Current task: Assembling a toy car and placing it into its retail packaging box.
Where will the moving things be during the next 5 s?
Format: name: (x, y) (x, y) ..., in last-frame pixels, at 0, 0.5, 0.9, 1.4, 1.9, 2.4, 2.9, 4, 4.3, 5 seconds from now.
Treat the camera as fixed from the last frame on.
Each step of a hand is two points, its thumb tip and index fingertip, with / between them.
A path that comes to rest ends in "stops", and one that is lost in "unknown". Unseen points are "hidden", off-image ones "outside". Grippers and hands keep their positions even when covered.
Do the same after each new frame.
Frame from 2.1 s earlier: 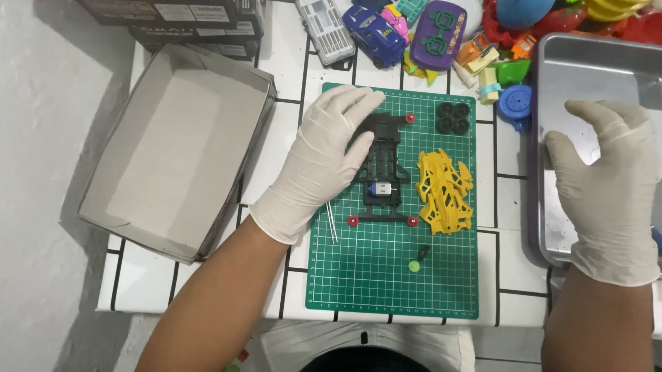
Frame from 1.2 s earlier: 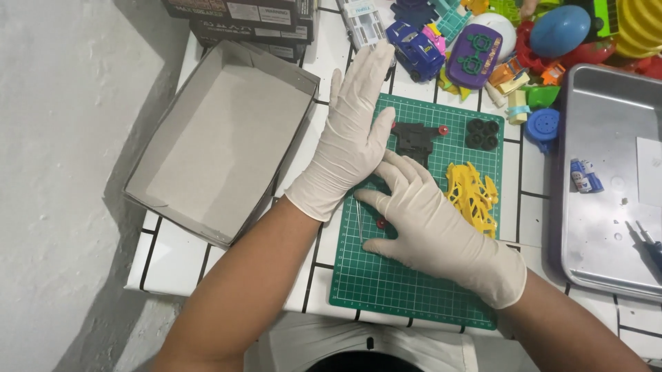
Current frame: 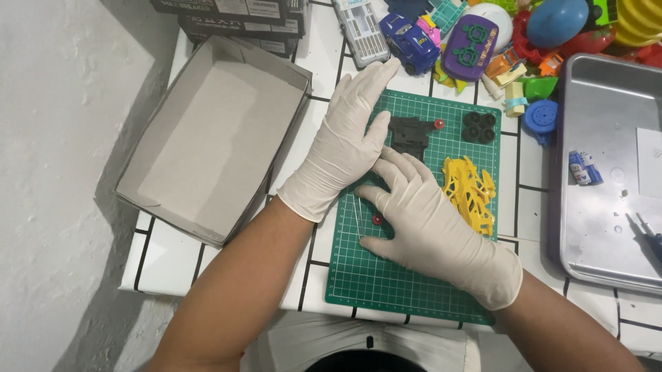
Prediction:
thin metal axle: (360, 217) (495, 159) (466, 163) (429, 120) (427, 124) (437, 125) (441, 133) (438, 133) (438, 134) (441, 138)
left hand: (381, 115)/(400, 64) (432, 143)/(436, 112) (450, 152)/(458, 137) (416, 122)/(417, 122) (416, 128)/(415, 127) (418, 129)/(417, 127) (420, 134)/(421, 132) (416, 132)/(417, 132) (415, 133)/(416, 133) (419, 135)/(421, 138)
right hand: (361, 242)/(355, 193) (507, 186)/(475, 134) (487, 170)/(442, 144) (495, 150)/(489, 130) (470, 150)/(478, 135) (477, 141)/(481, 115) (465, 145)/(465, 118) stops

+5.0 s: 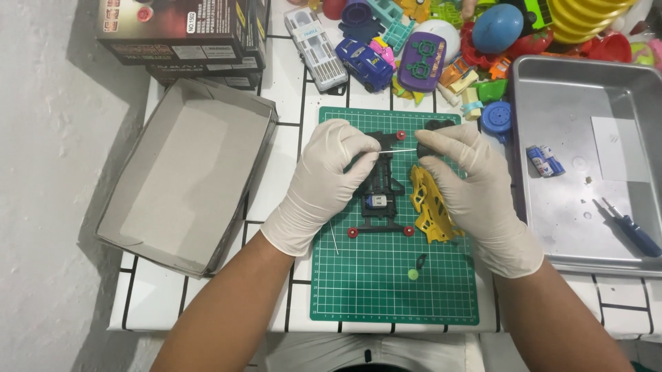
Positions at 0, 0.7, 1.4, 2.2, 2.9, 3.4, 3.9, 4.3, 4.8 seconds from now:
black toy car chassis with red rollers: (379, 185) (379, 185) (375, 184) (382, 199) (357, 195) (353, 217) (357, 238) (361, 233) (364, 233)
thin metal axle: (396, 151) (417, 137) hidden hidden hidden hidden (415, 274) (407, 269) (405, 262)
black toy wheel: (424, 150) (448, 138) (498, 131) (499, 131) (488, 134) (497, 142) (434, 287) (420, 283) (417, 278)
left hand: (376, 150)/(379, 153) (379, 151)/(380, 119) (364, 161)/(372, 121) (370, 177)/(375, 142) (334, 185)/(321, 152) (325, 221)/(292, 195) (330, 260)/(304, 235) (369, 253)/(359, 212) (385, 260)/(359, 210)
right hand: (422, 155)/(420, 132) (442, 147)/(448, 113) (487, 138)/(501, 115) (491, 137)/(504, 113) (480, 141)/(491, 119) (489, 149)/(504, 123) (429, 293)/(439, 277) (416, 285)/(422, 273) (412, 281)/(420, 270)

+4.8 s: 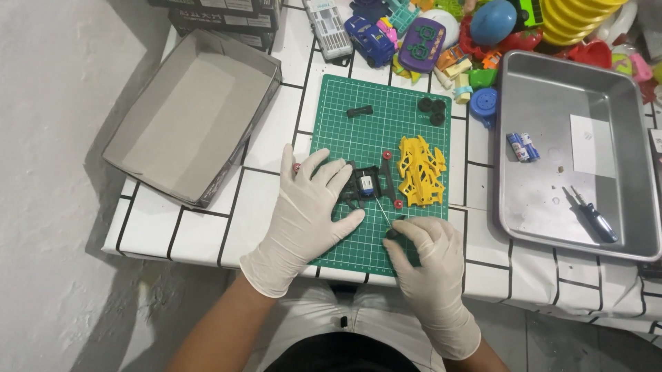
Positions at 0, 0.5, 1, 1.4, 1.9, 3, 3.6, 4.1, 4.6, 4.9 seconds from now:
thin metal axle: (384, 214) (376, 206) (372, 194) stops
black toy wheel: (393, 234) (379, 228) (374, 216) stops
left hand: (365, 213)/(348, 166) (362, 211)/(347, 167) (361, 214)/(346, 167) (362, 212)/(347, 167) (355, 197)/(351, 180) (386, 174)/(379, 172) (375, 162)/(361, 173) (371, 163)/(356, 176) stops
right hand: (388, 238)/(396, 225) (382, 226)/(379, 221) (377, 215)/(375, 208) (396, 218)/(395, 203) (394, 234)/(395, 226) (390, 179)/(390, 176) (379, 223)/(383, 198) (377, 222)/(380, 204) stops

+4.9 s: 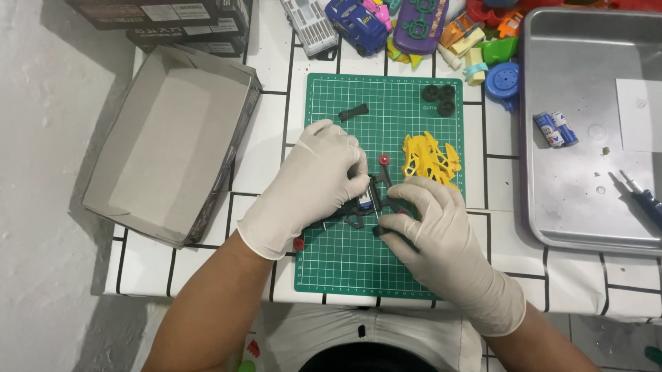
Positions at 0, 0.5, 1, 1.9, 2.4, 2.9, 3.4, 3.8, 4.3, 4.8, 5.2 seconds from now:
black toy car chassis with red rollers: (345, 211) (347, 210) (346, 207) (347, 132) (370, 142) (376, 147) (376, 148) (372, 150) (370, 154) (367, 152) (366, 144)
thin metal axle: (374, 209) (375, 207) (376, 205) (367, 93) (376, 109) (379, 112) (379, 114) (377, 116) (381, 125) (377, 122) (374, 114)
black toy wheel: (380, 229) (381, 228) (383, 228) (409, 104) (417, 106) (418, 105) (417, 107) (415, 113) stops
small green gear: hidden hidden hidden (342, 81) (350, 101) (356, 117) (355, 119) (355, 120) (358, 124) (357, 119) (356, 116)
left hand: (368, 172)/(352, 187) (364, 175)/(351, 188) (362, 175)/(361, 180) (341, 82)/(342, 64) (355, 114)/(346, 93) (361, 122)/(352, 107) (359, 122)/(351, 103) (357, 122)/(352, 103) (359, 125)/(354, 106) (354, 123)/(353, 105) (354, 115)/(347, 99)
right hand: (385, 231)/(382, 223) (387, 231)/(384, 221) (388, 232)/(388, 221) (419, 108)/(401, 82) (407, 115)/(415, 87) (411, 115)/(419, 84) (407, 114)/(413, 87) (400, 116)/(409, 92) (407, 114)/(405, 132) (402, 120)/(404, 129) (391, 125)/(396, 92)

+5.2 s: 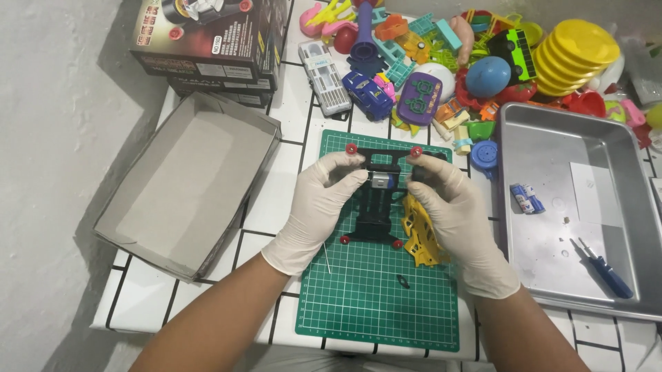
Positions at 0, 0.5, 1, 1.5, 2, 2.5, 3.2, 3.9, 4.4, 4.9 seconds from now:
black toy car chassis with red rollers: (376, 196) (379, 203) (372, 199) (382, 203) (372, 165) (338, 147) (343, 158) (353, 164) (356, 166) (358, 169)
thin metal axle: (387, 173) (389, 179) (385, 174) (392, 176) (408, 166) (365, 172) (355, 190) (363, 197) stops
black toy wheel: (417, 174) (411, 176) (405, 178) (400, 183) (395, 190) (349, 190) hidden hidden hidden hidden
black toy wheel: hidden hidden hidden hidden (447, 174) (447, 174) (440, 183) (397, 192) (392, 192) (392, 194)
small green gear: (369, 172) (372, 172) (374, 172) (377, 172) (407, 154) (373, 161) (366, 184) (372, 194) stops
left hand: (368, 171)/(362, 156) (372, 177)/(367, 163) (371, 171)/(363, 155) (356, 168)/(370, 151) (400, 201)/(370, 168) (353, 163)/(357, 132) (327, 149)/(366, 141) (346, 156)/(382, 155) (351, 156)/(379, 156) (356, 158)/(381, 159)
right hand: (400, 183)/(404, 156) (412, 182)/(406, 174) (397, 187)/(401, 163) (407, 184)/(400, 172) (396, 196)/(390, 173) (363, 223)/(351, 194) (440, 188)/(441, 174) (399, 201)/(392, 175) (395, 198)/(391, 179) (394, 196)/(389, 182)

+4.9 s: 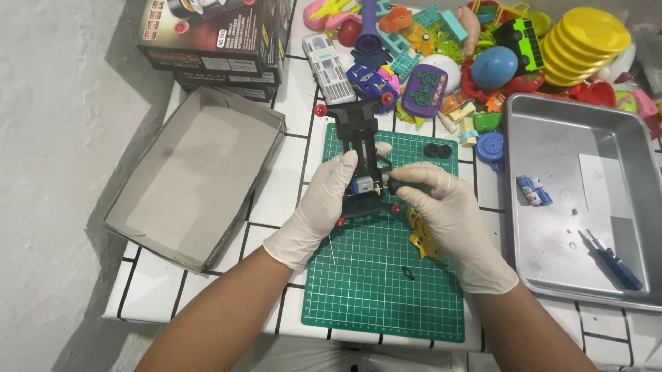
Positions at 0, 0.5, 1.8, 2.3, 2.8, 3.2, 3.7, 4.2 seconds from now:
black toy car chassis with red rollers: (361, 160) (363, 162) (367, 164) (365, 167) (362, 166) (363, 168) (369, 172) (380, 195)
thin metal axle: (367, 191) (367, 193) (371, 196) (372, 196) (369, 197) (370, 197) (373, 202) (382, 221)
black toy wheel: (395, 185) (393, 188) (393, 190) (396, 192) (393, 193) (394, 194) (395, 201) (406, 221)
small green gear: (378, 188) (377, 190) (381, 193) (384, 193) (382, 193) (383, 195) (384, 200) (394, 221)
left hand: (359, 149)/(384, 150) (360, 149)/(386, 153) (364, 150)/(392, 153) (383, 161)/(383, 157) (380, 160)/(378, 157) (380, 163)/(380, 159) (393, 167)/(389, 161) (327, 127)/(331, 116)
right hand: (397, 188)/(392, 174) (391, 191)/(389, 176) (393, 192)/(393, 180) (393, 191)/(395, 173) (415, 196)/(406, 183) (422, 193)/(409, 178) (422, 178)/(414, 159) (402, 198)/(400, 189)

